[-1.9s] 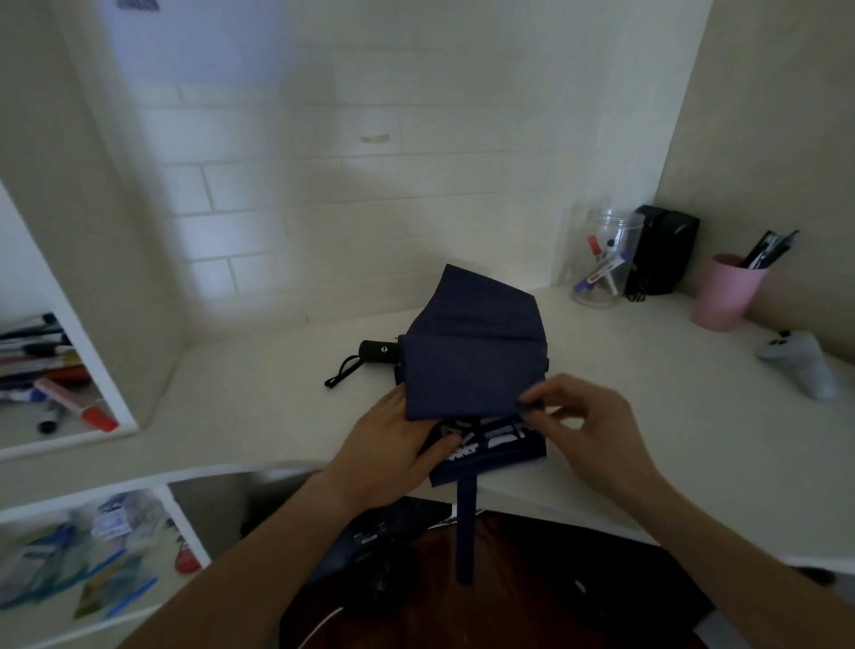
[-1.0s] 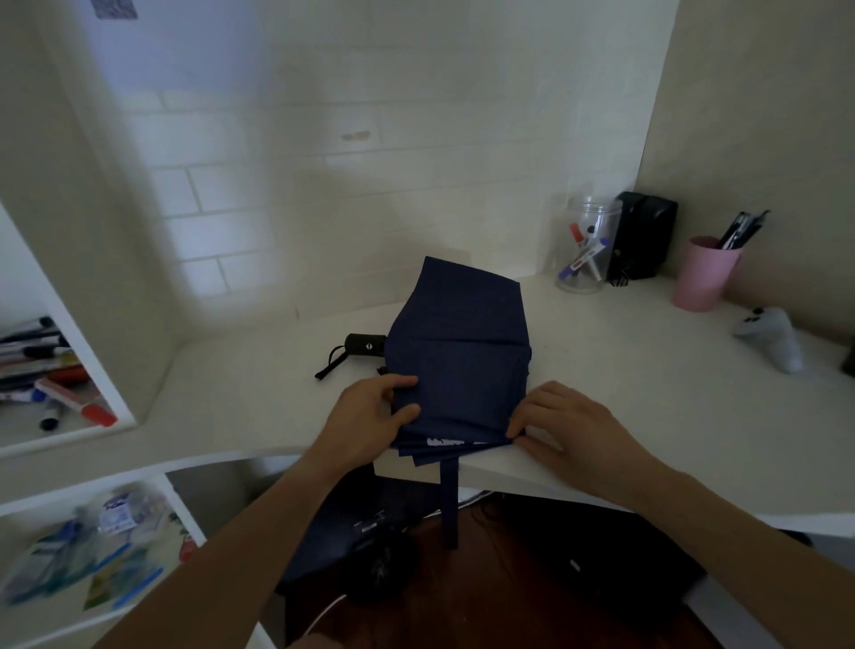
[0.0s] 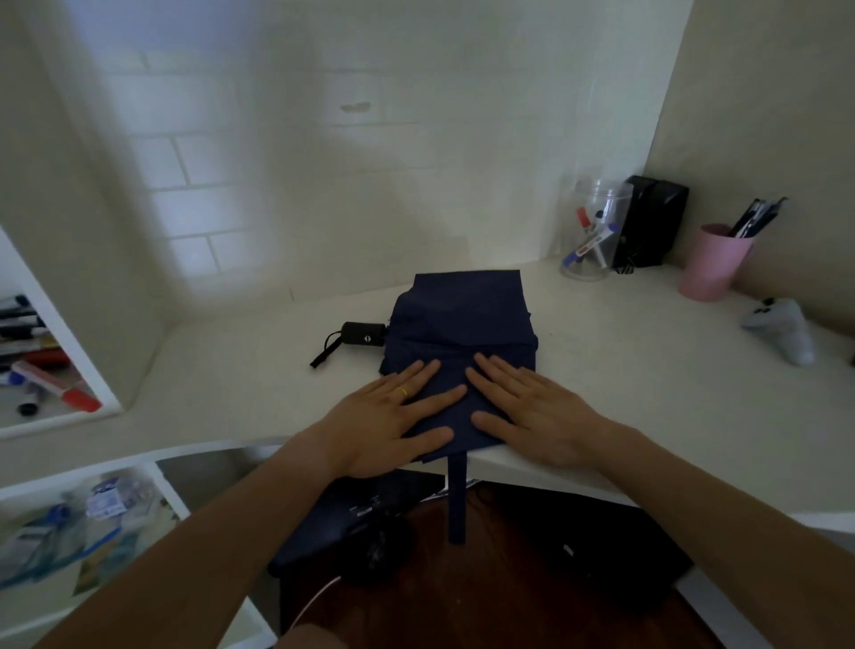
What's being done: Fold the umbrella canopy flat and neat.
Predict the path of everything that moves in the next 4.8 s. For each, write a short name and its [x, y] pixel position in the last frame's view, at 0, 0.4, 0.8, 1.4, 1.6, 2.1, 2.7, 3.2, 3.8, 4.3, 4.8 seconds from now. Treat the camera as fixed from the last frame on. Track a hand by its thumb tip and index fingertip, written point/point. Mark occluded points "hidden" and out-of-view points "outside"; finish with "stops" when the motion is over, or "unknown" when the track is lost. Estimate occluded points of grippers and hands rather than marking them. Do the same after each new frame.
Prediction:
left hand: [448, 433]/[463, 385] [441, 434]/[456, 382] [442, 434]/[457, 382] [429, 392]/[395, 369] [425, 362]/[401, 357] [428, 394]/[416, 394] [416, 413]/[410, 387] [417, 424]/[419, 400] [461, 421]/[472, 375] [451, 427]/[457, 377] [453, 427]/[458, 377]
right hand: [476, 415]/[470, 366] [504, 288]/[528, 268] [504, 276]/[514, 242] [517, 410]/[514, 396] [515, 417]/[512, 398] [520, 426]/[514, 397] [540, 429]/[528, 422] [535, 442]/[517, 439] [468, 414]/[462, 365] [494, 290]/[505, 289] [518, 323]/[516, 289]

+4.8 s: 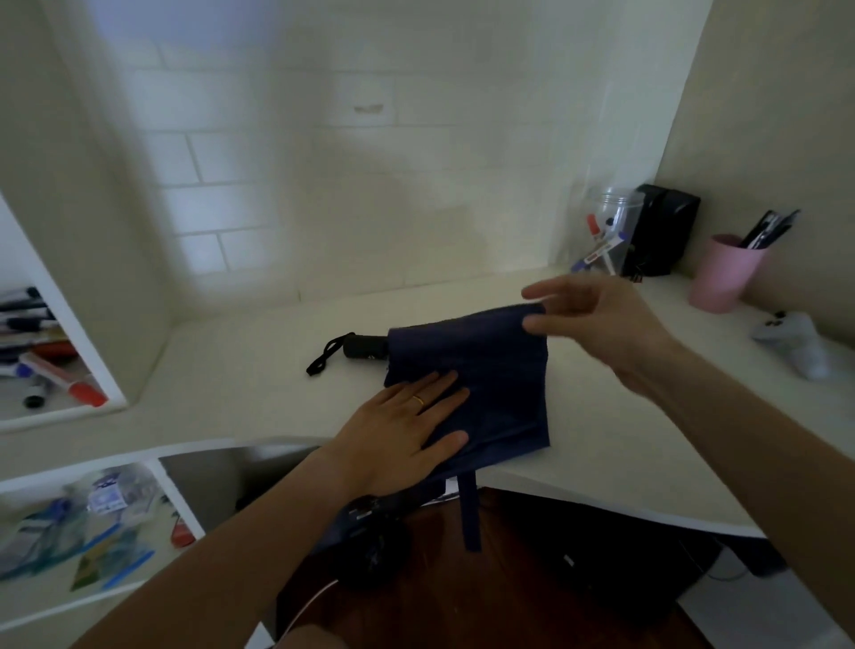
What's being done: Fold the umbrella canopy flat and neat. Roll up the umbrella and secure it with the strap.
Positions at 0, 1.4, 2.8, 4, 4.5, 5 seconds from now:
navy folding umbrella: [464, 368] [462, 382] [463, 395] [460, 396] [461, 396] [455, 402]
left hand: [460, 432]/[465, 382] [408, 365]/[414, 370] [429, 418]/[409, 442] [440, 460]/[469, 419] [444, 443]/[462, 423] [447, 393]/[456, 362]
right hand: [528, 329]/[527, 295] [529, 365]/[530, 352] [519, 437]/[513, 408] [512, 493]/[495, 422] [494, 458]/[479, 429] [491, 425]/[478, 407]

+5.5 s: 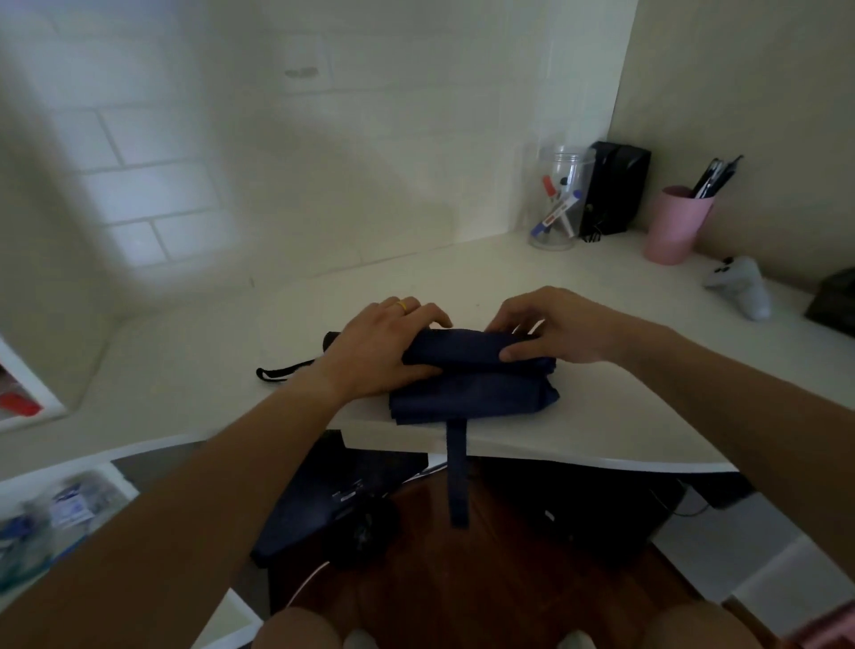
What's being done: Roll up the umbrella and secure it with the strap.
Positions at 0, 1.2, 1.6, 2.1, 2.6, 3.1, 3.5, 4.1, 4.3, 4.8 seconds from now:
navy folding umbrella: [454, 361] [469, 370] [468, 373] [467, 376] [465, 372] [469, 371] [473, 376] [483, 382] [487, 388] [488, 392]
left hand: [439, 365]/[440, 327] [456, 409]/[452, 386] [452, 411]/[451, 385] [449, 390]/[449, 393] [440, 379]/[451, 339] [440, 381]/[435, 349] [448, 384]/[455, 340] [453, 393]/[450, 366] [453, 406]/[456, 377] [475, 406]/[467, 384]
right hand: [501, 357]/[491, 339] [563, 412]/[563, 394] [578, 427]/[580, 424] [571, 429]/[565, 432] [518, 372]/[505, 345] [533, 367]/[522, 349] [548, 382]/[524, 345] [517, 466]/[497, 458] [527, 434]/[506, 420] [512, 359]/[510, 354]

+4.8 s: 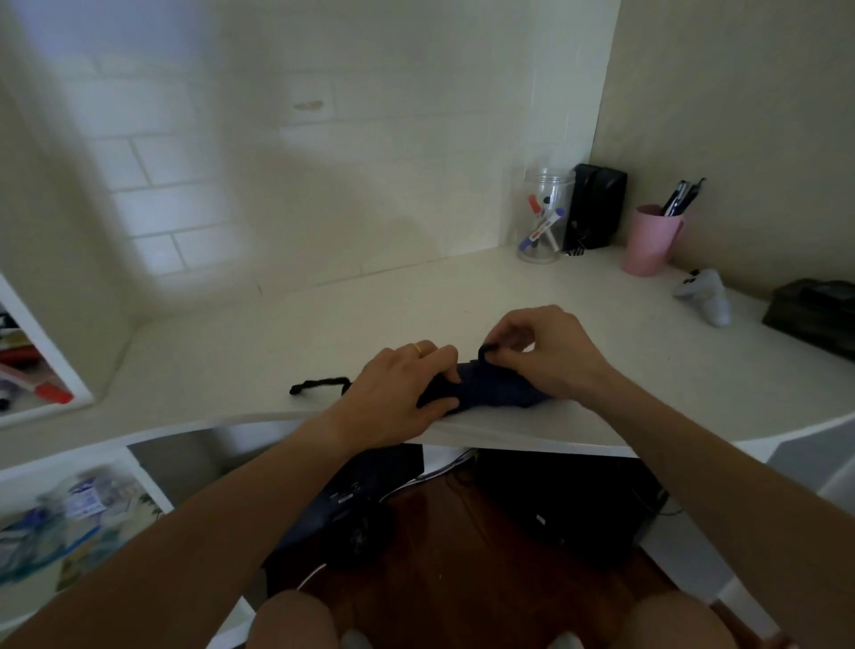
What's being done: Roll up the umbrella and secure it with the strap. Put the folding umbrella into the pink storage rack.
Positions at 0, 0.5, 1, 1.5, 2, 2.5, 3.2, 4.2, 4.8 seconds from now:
navy folding umbrella: [468, 383] [464, 371] [474, 358] [510, 249] [524, 257] [525, 224] [548, 223] outside outside
left hand: [456, 396]/[449, 376] [454, 390]/[461, 348] [489, 392]/[473, 318] [542, 227]/[538, 249] [489, 49]/[512, 87] [571, 125]/[560, 139] [634, 193]/[593, 220] outside outside
right hand: [488, 355]/[487, 349] [484, 359]/[478, 341] [487, 363]/[479, 345] [525, 278]/[550, 214] [551, 269]/[510, 235] [577, 255]/[531, 336] [554, 329]/[535, 352] outside outside

